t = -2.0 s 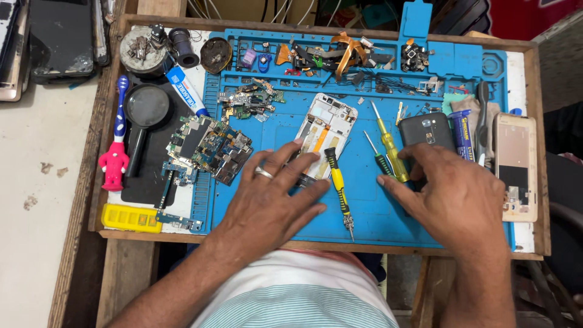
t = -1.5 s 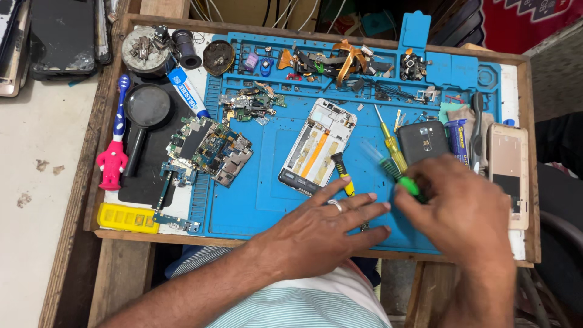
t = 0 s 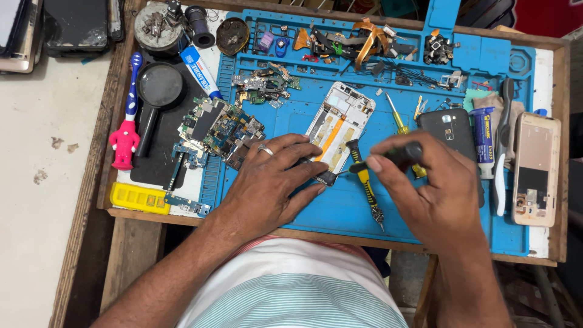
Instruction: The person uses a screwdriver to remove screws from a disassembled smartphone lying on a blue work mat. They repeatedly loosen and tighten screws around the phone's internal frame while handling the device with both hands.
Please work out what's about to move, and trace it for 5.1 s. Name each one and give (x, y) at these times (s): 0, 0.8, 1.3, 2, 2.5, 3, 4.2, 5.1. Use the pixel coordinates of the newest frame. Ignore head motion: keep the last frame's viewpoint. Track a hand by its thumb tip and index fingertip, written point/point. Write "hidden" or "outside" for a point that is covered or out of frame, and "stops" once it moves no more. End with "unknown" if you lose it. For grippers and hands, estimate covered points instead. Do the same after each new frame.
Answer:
white disassembled smartphone frame: (337, 132) (334, 132) (334, 132) (320, 141) (318, 144) (322, 143) (306, 133) (305, 136)
green and black screwdriver: (394, 159) (362, 152) (359, 152) (392, 145) (365, 133) (365, 138) stops
yellow and black screwdriver: (363, 175) (363, 175) (363, 175) (363, 175) (391, 156) (373, 154) stops
left hand: (320, 192)/(321, 170) (319, 192)/(320, 169) (319, 192)/(319, 169) (330, 200)/(304, 171) (325, 205)/(301, 181) (310, 195)/(299, 146) (300, 163)/(277, 104) (294, 160)/(271, 104)
right hand: (373, 159)/(382, 151) (344, 164)/(380, 127) (344, 171)/(378, 126) (381, 166)/(400, 113) (365, 172)/(367, 154) (327, 205)/(330, 182) (337, 201)/(342, 184) (333, 184)/(340, 158)

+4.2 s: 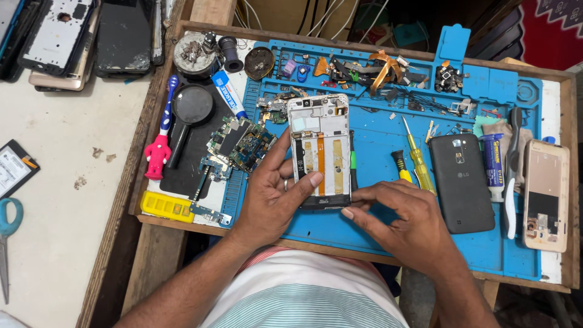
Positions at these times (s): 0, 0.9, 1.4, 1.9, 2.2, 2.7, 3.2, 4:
green and black screwdriver: (353, 160) (353, 160) (371, 146) (416, 163) (418, 164) (414, 168) (393, 189) (386, 196)
left hand: (316, 178)/(296, 123) (311, 175)/(291, 123) (312, 176)/(291, 123) (326, 199)/(287, 118) stops
right hand: (349, 216)/(354, 201) (346, 200)/(353, 175) (377, 178)/(382, 165) (389, 183)/(393, 164) (389, 184)/(395, 165) (384, 187)/(391, 167) (369, 201)/(432, 169) (363, 206)/(420, 187)

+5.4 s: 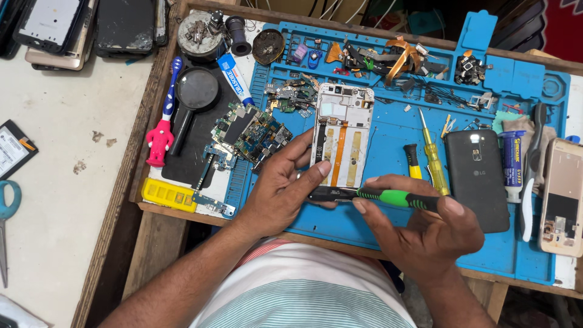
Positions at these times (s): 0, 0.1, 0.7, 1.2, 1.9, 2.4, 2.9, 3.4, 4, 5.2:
white disassembled smartphone frame: (342, 142) (341, 143) (360, 156) (367, 159) (369, 158) (368, 157) (368, 158) (369, 157) (360, 157) (360, 157)
green and black screwdriver: (394, 198) (393, 195) (395, 172) (393, 161) (402, 161) (389, 171) (393, 163) (403, 152) (487, 142) (471, 141)
left hand: (325, 166)/(329, 124) (325, 165)/(328, 124) (342, 183)/(341, 133) (337, 207)/(335, 175) (340, 209)/(336, 179) (340, 209)/(337, 178) (341, 210)/(337, 178) (340, 209)/(336, 178) (339, 209)/(330, 182) (340, 212)/(332, 185)
right hand: (361, 202)/(431, 186) (362, 201)/(427, 187) (370, 193)/(425, 151) (372, 185)/(425, 134) (374, 184)/(427, 134) (360, 183)/(405, 151) (361, 185)/(413, 138) (373, 179)/(425, 120) (461, 172)/(470, 150) (414, 177)/(453, 138)

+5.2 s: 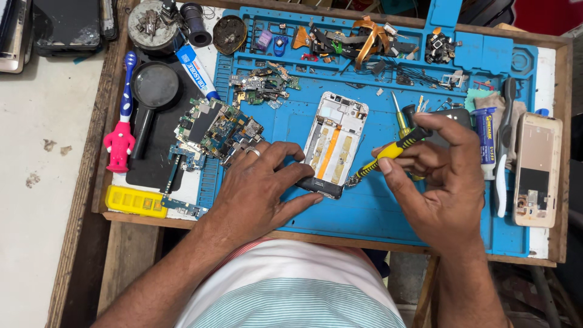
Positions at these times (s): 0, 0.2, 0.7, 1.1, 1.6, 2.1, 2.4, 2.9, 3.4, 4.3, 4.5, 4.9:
white disassembled smartphone frame: (332, 145) (333, 144) (337, 143) (340, 143) (347, 141) (347, 142) (346, 142) (344, 141) (344, 138) (331, 143) stops
yellow and black screwdriver: (391, 152) (389, 155) (386, 154) (387, 152) (371, 165) (373, 164) (372, 160) (369, 164) (374, 160) (366, 149) (365, 148) (357, 156)
right hand: (386, 162)/(421, 119) (385, 168)/(418, 125) (381, 166)/(413, 122) (381, 165)/(411, 121) (349, 180)/(384, 143) (358, 180)/(386, 139) (353, 179)/(387, 132) (351, 185)/(385, 145) (354, 178)/(393, 137) (344, 172)/(393, 121) (344, 171)/(394, 122) (338, 173)/(382, 130)

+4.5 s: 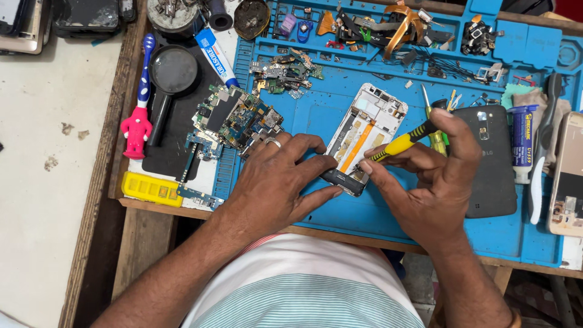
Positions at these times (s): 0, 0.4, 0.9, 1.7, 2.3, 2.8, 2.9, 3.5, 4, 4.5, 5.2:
yellow and black screwdriver: (399, 145) (390, 153) (377, 162) (377, 165) (376, 159) (379, 159) (376, 160) (379, 158) (384, 162) (381, 168) (380, 166)
left hand: (337, 196)/(330, 168) (336, 197)/(329, 169) (336, 198)/(329, 169) (344, 196)/(341, 156) (379, 180)/(366, 161) (387, 181)/(381, 153) (386, 182)/(373, 158) (398, 178)/(387, 146) (385, 181)/(400, 152) (378, 185)/(386, 155) (388, 186)/(395, 149)
right hand: (371, 166)/(436, 117) (365, 168)/(423, 127) (362, 175)/(407, 141) (367, 189)/(400, 148) (399, 180)/(402, 144) (401, 185)/(401, 145) (399, 183)/(400, 147) (402, 176)/(411, 141) (405, 153)/(423, 146) (388, 170)/(395, 148) (399, 174)/(403, 142)

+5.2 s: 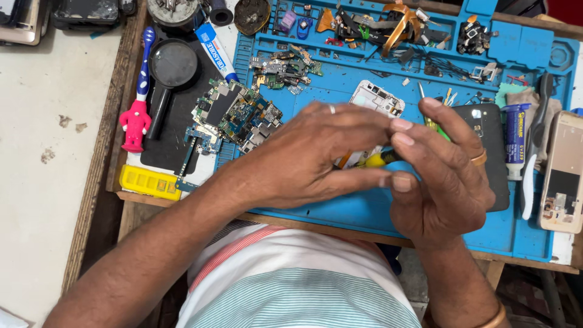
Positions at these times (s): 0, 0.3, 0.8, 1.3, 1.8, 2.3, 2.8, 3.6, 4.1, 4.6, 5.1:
yellow and black screwdriver: (375, 160) (378, 159) (375, 161) (379, 157) (377, 158) (378, 156) (381, 154) (383, 153) (376, 154) (387, 172) hidden
left hand: (383, 180)/(389, 145) (382, 176)/(368, 152) (386, 178)/(379, 144) (390, 171)/(380, 141) (392, 173)/(380, 141) (391, 175)/(380, 143) (394, 176)/(384, 140) (397, 169)/(372, 146) (385, 172)/(373, 148) (395, 199)/(381, 170) (381, 185)/(374, 162)
right hand: (394, 167)/(397, 137) (389, 168)/(398, 135) (389, 165)/(397, 133) (389, 162)/(398, 130) (390, 168)/(398, 131) (390, 172)/(399, 132) (394, 169)/(403, 128) (394, 172)/(405, 124) (384, 168)/(394, 132) (408, 140)/(399, 116) (305, 136)/(301, 16)

